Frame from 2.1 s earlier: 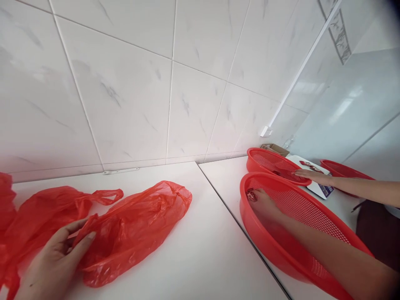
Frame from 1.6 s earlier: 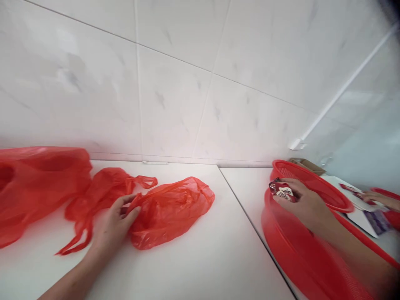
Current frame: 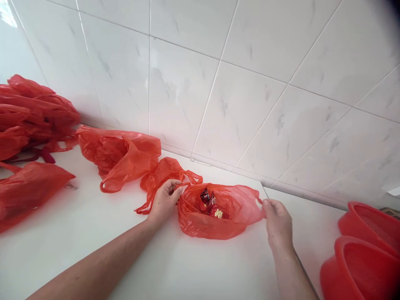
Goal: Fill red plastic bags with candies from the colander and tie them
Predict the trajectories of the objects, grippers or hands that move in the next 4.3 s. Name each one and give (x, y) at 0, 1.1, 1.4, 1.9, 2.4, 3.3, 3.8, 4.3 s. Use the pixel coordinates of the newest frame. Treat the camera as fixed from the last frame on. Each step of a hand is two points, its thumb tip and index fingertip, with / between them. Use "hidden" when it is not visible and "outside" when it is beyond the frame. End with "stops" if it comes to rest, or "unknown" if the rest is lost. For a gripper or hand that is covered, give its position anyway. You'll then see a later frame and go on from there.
red plastic bag: (217, 212) (246, 247) (252, 265) (247, 257) (244, 248) (231, 228) (238, 236) (112, 155)
handful of wrapped candies: (211, 204) (244, 227) hidden hidden hidden hidden hidden hidden
left hand: (184, 186)/(182, 185) (226, 184)/(239, 190) (258, 226)/(275, 227) (246, 222)/(251, 232) (234, 207)/(237, 218) (202, 239)/(208, 247) (224, 235)/(240, 224) (56, 161)/(77, 128)
right hand: (264, 200)/(262, 202) (311, 205)/(285, 206) (250, 220)/(236, 226) (269, 203)/(243, 213) (248, 214)/(244, 191) (252, 206)/(248, 202) (251, 208)/(247, 206) (246, 209)/(244, 207)

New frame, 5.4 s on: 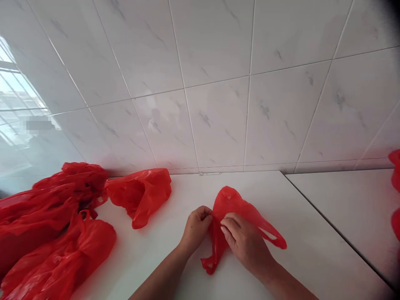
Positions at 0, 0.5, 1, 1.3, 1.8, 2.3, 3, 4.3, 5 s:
red plastic bag: (233, 215) (228, 216) (235, 223) (236, 227) (239, 222) (242, 231) (233, 228) (232, 234) (229, 239)
left hand: (210, 216)/(213, 218) (189, 199)/(188, 198) (215, 233)/(220, 238) (216, 245)/(216, 246) (204, 224)/(208, 220) (212, 226)/(223, 225) (209, 221)/(217, 216) (202, 212)/(197, 200) (195, 206)/(194, 203)
right hand: (228, 224)/(222, 226) (247, 215)/(249, 205) (245, 222)/(248, 228) (234, 219)/(230, 222) (256, 205)/(255, 216) (248, 214)/(248, 218) (233, 235)/(230, 238) (245, 212)/(250, 195) (232, 230)/(223, 221)

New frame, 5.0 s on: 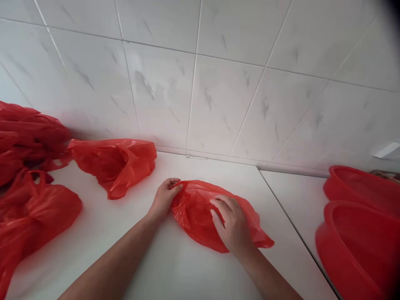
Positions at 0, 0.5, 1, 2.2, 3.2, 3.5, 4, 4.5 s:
red plastic bag: (212, 215) (200, 197) hidden (212, 200) (204, 195) (211, 205) (214, 208) (214, 209)
left hand: (183, 184)/(180, 182) (175, 178)/(173, 177) unknown
right hand: (217, 208)/(210, 200) (227, 217)/(218, 208) (234, 233)/(227, 217) (187, 220)/(188, 206) (221, 194)/(221, 191) (227, 199)/(230, 206) (221, 194)/(219, 185) (229, 185)/(224, 192)

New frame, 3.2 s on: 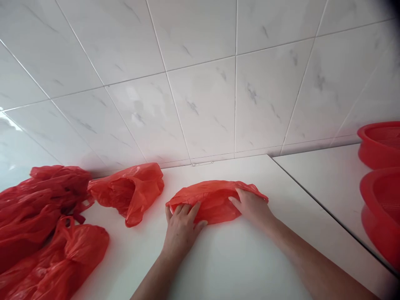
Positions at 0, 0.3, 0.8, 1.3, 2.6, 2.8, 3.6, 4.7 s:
red plastic bag: (216, 202) (225, 210) (227, 214) (228, 215) (229, 210) stops
left hand: (203, 219)/(201, 205) (206, 226)/(210, 220) (219, 235)/(206, 235) (201, 215)/(200, 205) (199, 211)/(196, 195) stops
right hand: (233, 196)/(233, 193) (240, 200)/(246, 207) (231, 197)/(228, 188) (238, 185)/(236, 193) (264, 170)/(253, 175) (263, 170)/(256, 177) (287, 168)/(256, 163) (246, 186)/(250, 169)

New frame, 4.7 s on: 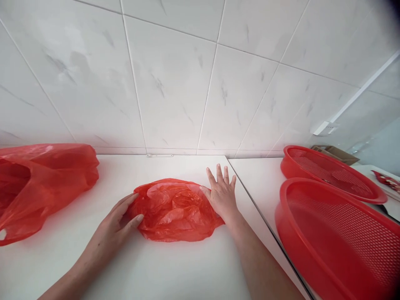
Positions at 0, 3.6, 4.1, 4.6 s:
handful of wrapped candies: hidden (292, 214) (284, 212) (288, 205)

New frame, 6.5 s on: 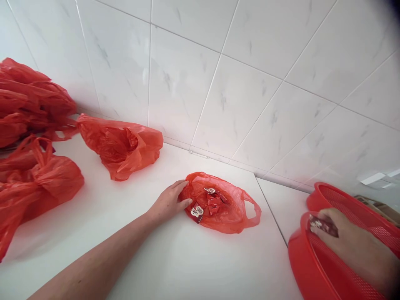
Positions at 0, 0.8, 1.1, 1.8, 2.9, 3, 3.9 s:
red plastic bag: (217, 204) (216, 204) (218, 203) (226, 189) (251, 212) (249, 214) (241, 213)
handful of wrapped candies: (323, 225) (211, 204) (211, 204) hidden hidden hidden hidden
left hand: (191, 200)/(192, 183) (192, 213)/(194, 181) (193, 200)/(196, 181) (199, 157)/(194, 158) (242, 185)/(253, 175) (241, 192)/(255, 181) (229, 183)/(228, 190)
right hand: (307, 219)/(318, 220) (245, 202)/(256, 191) unknown

